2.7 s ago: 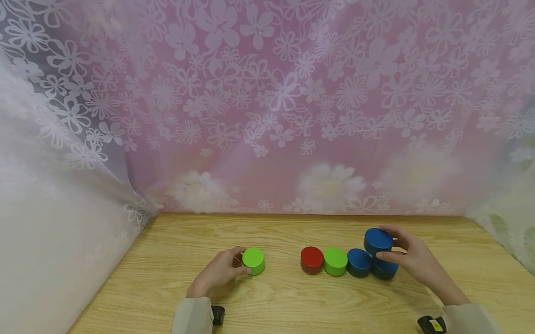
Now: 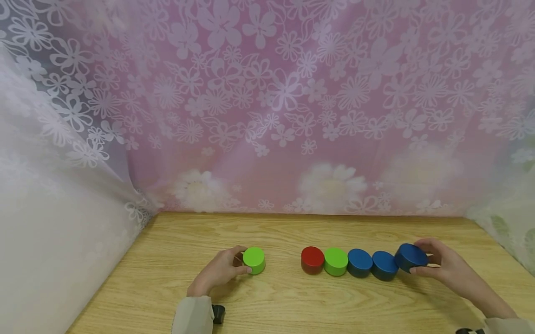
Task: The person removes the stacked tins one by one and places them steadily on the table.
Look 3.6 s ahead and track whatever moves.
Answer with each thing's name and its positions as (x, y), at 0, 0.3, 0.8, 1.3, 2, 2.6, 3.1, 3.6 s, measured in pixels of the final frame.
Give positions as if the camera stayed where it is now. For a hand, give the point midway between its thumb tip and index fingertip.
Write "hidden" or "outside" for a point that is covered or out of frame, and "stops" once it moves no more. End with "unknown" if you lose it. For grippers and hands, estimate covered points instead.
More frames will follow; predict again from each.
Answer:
green round tin: (254, 260) (254, 260) (254, 260) (254, 260) (265, 259) (284, 258) stops
left hand: (258, 260) (258, 260) (258, 260) (258, 260) (269, 258) (287, 258) (291, 259) (292, 259)

